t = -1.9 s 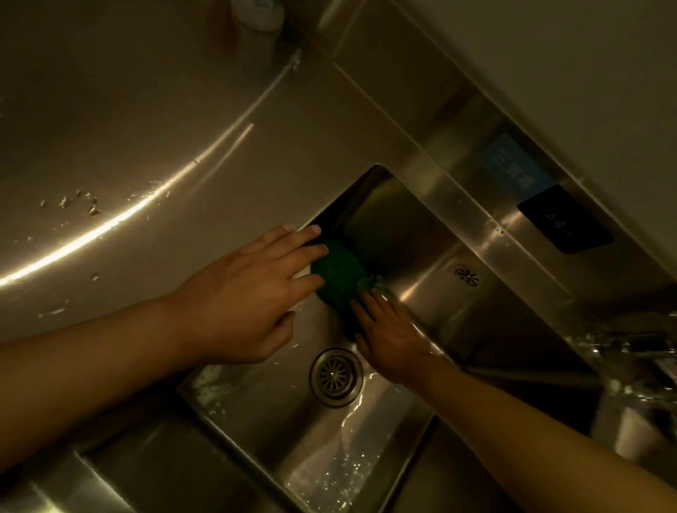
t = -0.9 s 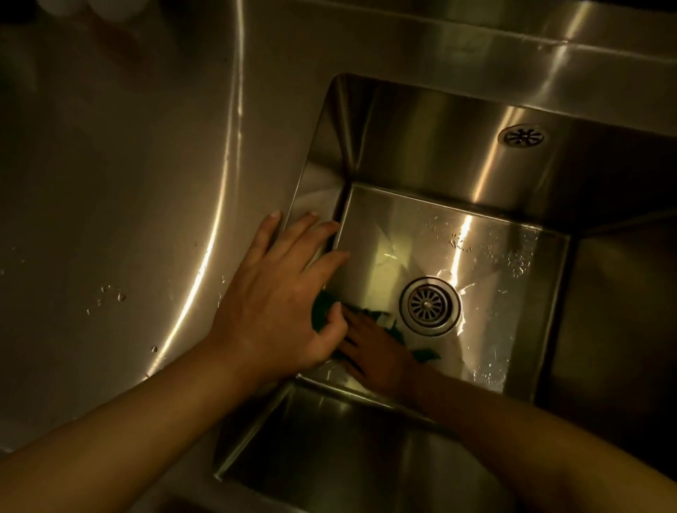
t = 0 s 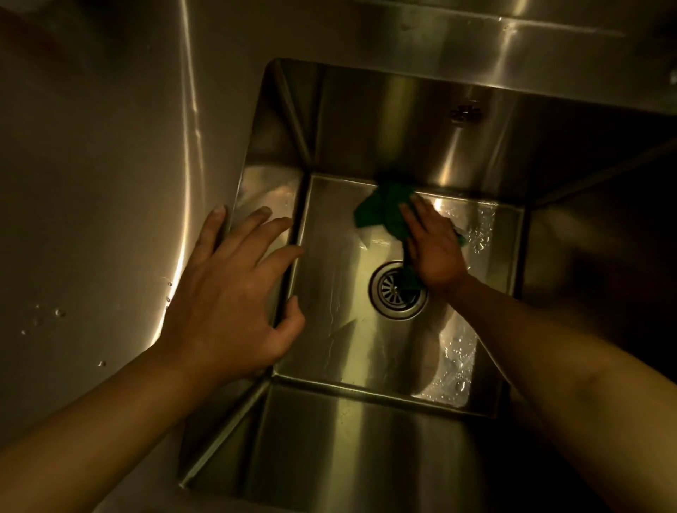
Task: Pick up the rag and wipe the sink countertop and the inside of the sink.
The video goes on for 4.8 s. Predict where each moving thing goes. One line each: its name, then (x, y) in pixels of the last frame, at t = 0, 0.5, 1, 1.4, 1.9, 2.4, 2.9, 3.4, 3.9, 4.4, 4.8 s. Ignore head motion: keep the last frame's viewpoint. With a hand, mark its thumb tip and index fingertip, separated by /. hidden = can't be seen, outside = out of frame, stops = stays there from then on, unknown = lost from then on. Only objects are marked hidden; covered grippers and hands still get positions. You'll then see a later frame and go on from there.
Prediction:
green cleaning rag: (396, 219) (421, 321) (313, 309) (416, 229) (455, 352) (357, 346) (402, 365) (473, 265) (382, 228) (342, 323) (427, 353)
left hand: (296, 298)/(296, 248) (300, 299)/(297, 251) (297, 300)/(295, 253) (304, 329)/(316, 279) (303, 335)/(320, 287) (304, 331)/(317, 282) (301, 331)/(315, 283) (302, 331)/(314, 281) (303, 328)/(314, 279) (301, 329)/(309, 283) (301, 327)/(308, 282)
right hand: (407, 241)/(406, 207) (415, 362)/(421, 315) (331, 328)/(303, 308) (424, 254)/(422, 217) (463, 361)/(458, 329) (361, 380)/(338, 361) (395, 398)/(373, 378) (491, 275)/(490, 246) (377, 248)/(364, 212) (323, 352)/(305, 341) (438, 378)/(405, 354)

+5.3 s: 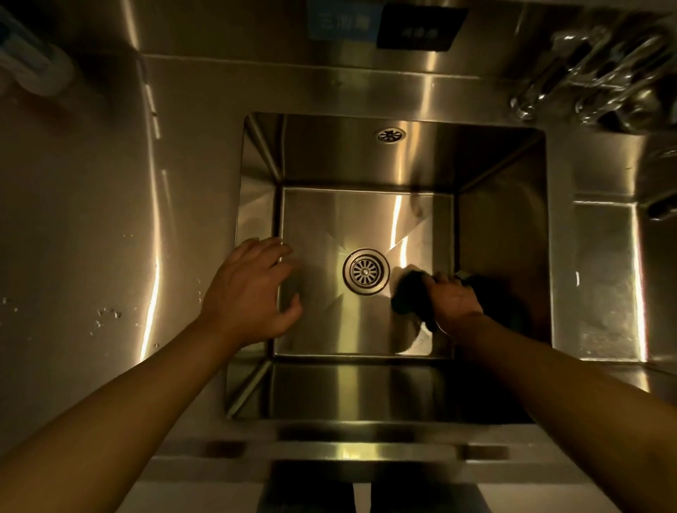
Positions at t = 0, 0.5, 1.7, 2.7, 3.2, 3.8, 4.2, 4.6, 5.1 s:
green cleaning rag: (421, 296) (459, 360) (595, 416) (647, 426) outside outside outside outside outside
left hand: (294, 299)/(293, 267) (295, 309)/(294, 275) (518, 455)/(505, 414) (592, 485)/(599, 431) outside/(659, 413) outside outside outside outside
right hand: (434, 312)/(426, 277) (485, 358)/(490, 335) (591, 456)/(568, 408) (638, 449)/(624, 422) outside outside outside outside outside

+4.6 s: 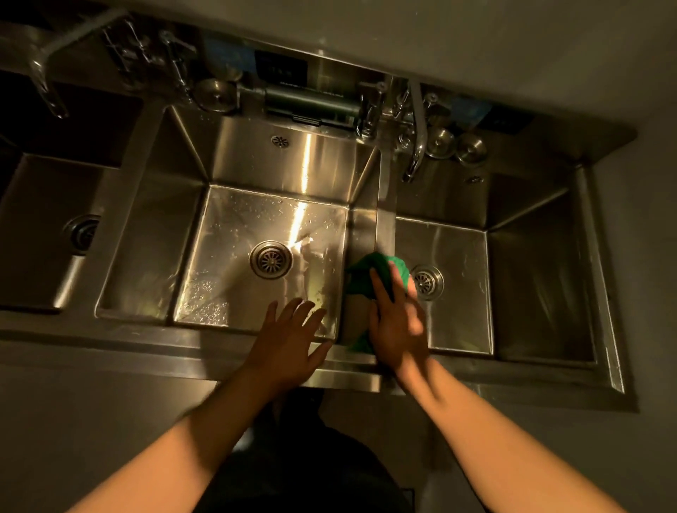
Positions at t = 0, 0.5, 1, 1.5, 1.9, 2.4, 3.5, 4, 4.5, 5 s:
green cleaning rag: (377, 283) (379, 195) (386, 152) (381, 202) (378, 292) (334, 287) (160, 194) (188, 217) (161, 200) (189, 204)
left hand: (329, 341)/(324, 312) (362, 328)/(378, 290) (362, 312)/(383, 282) (353, 321)/(369, 291) (316, 327)/(320, 304) (231, 306)/(235, 283) (133, 206)/(140, 175) stops
right hand: (374, 302)/(375, 274) (378, 214)/(381, 183) (386, 162)/(388, 139) (378, 217)/(380, 192) (370, 318)/(370, 281) (331, 311)/(327, 282) (161, 185)/(175, 182) (189, 210)/(193, 207) (149, 211)/(151, 197) (189, 196)/(188, 192)

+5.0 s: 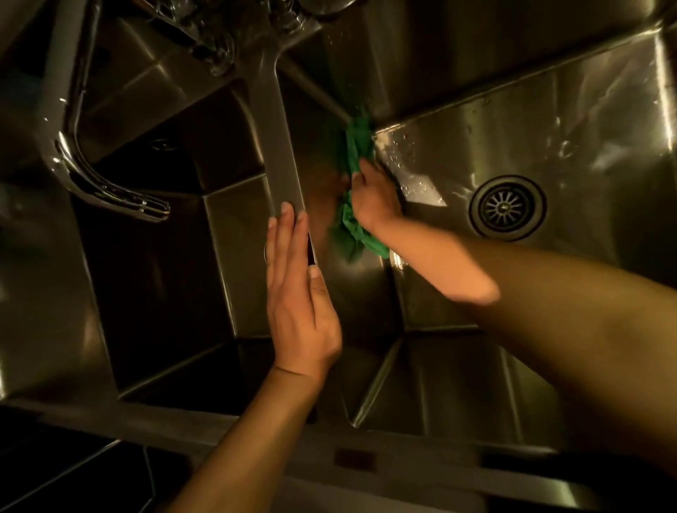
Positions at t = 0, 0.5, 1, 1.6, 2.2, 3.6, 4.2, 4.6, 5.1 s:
green cleaning rag: (361, 185) (419, 316) (420, 400) (483, 343) (537, 382) outside outside outside outside
left hand: (313, 266)/(300, 217) (313, 261)/(297, 215) (326, 278)/(323, 234) (439, 398)/(425, 367) (455, 385)/(445, 374) outside outside outside outside
right hand: (357, 176)/(352, 168) (418, 317)/(402, 309) (418, 413)/(406, 400) (482, 352)/(469, 340) (557, 407)/(524, 382) outside outside outside outside

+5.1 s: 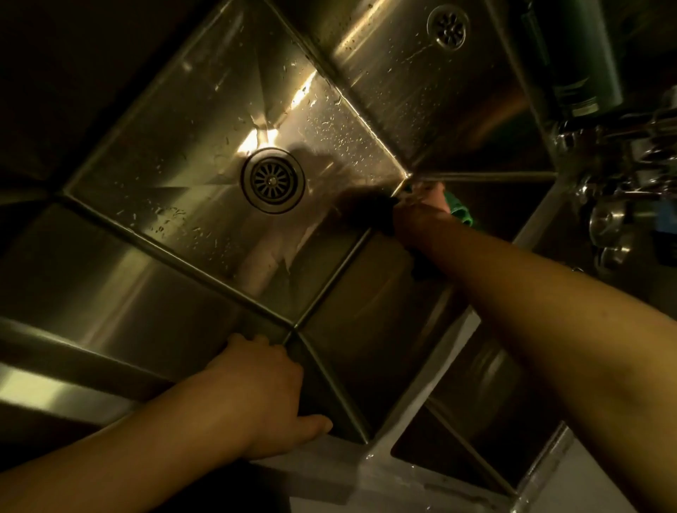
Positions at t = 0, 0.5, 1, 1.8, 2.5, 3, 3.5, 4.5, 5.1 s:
green cleaning rag: (428, 215) (440, 292) (409, 240) outside (448, 147) (455, 25) outside outside outside
left hand: (328, 424)/(289, 380) (326, 413)/(289, 376) (313, 240)/(306, 220) (182, 9)/(183, 40) (201, 62)/(174, 36) (202, 62)/(175, 30) (194, 44)/(161, 25) (181, 46)/(147, 26) (187, 35)/(154, 30)
right hand: (410, 248)/(408, 216) (393, 307)/(391, 287) (357, 255)/(348, 241) outside (410, 166)/(401, 143) (412, 66)/(389, 54) (340, 45)/(312, 9) outside outside

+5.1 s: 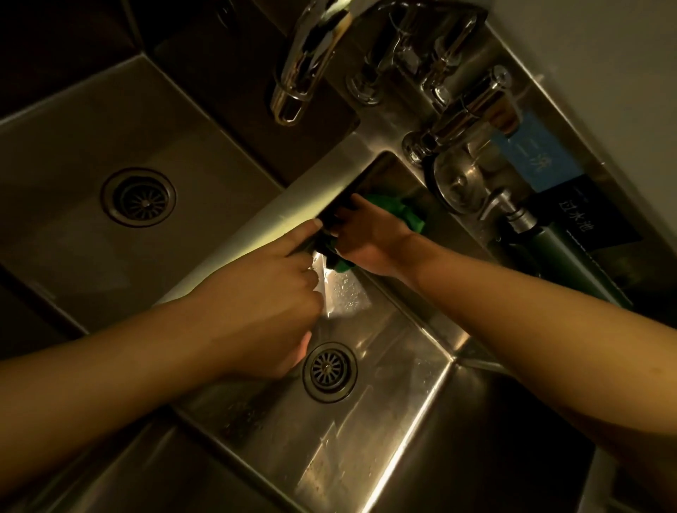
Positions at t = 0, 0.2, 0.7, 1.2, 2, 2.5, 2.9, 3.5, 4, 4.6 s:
green cleaning rag: (372, 219) (364, 250) (324, 260) (277, 282) (262, 330) (384, 337) (386, 368) (416, 361) (291, 446) (272, 364)
left hand: (305, 322)/(280, 313) (309, 324)/(282, 316) (306, 328)/(282, 323) (306, 333)/(282, 333) (301, 334)/(284, 327) (307, 338)/(292, 320) (306, 342)/(292, 320) (307, 344)/(290, 319) (312, 343)/(296, 323) (229, 509)/(234, 482)
right hand: (367, 250)/(363, 241) (341, 267)/(324, 237) (318, 299)/(342, 255) (263, 335)/(279, 302) (286, 355)/(278, 314) (385, 377)/(402, 351) (357, 410)/(386, 373) (403, 377)/(418, 354) (287, 489)/(282, 439) (274, 391)/(265, 348)

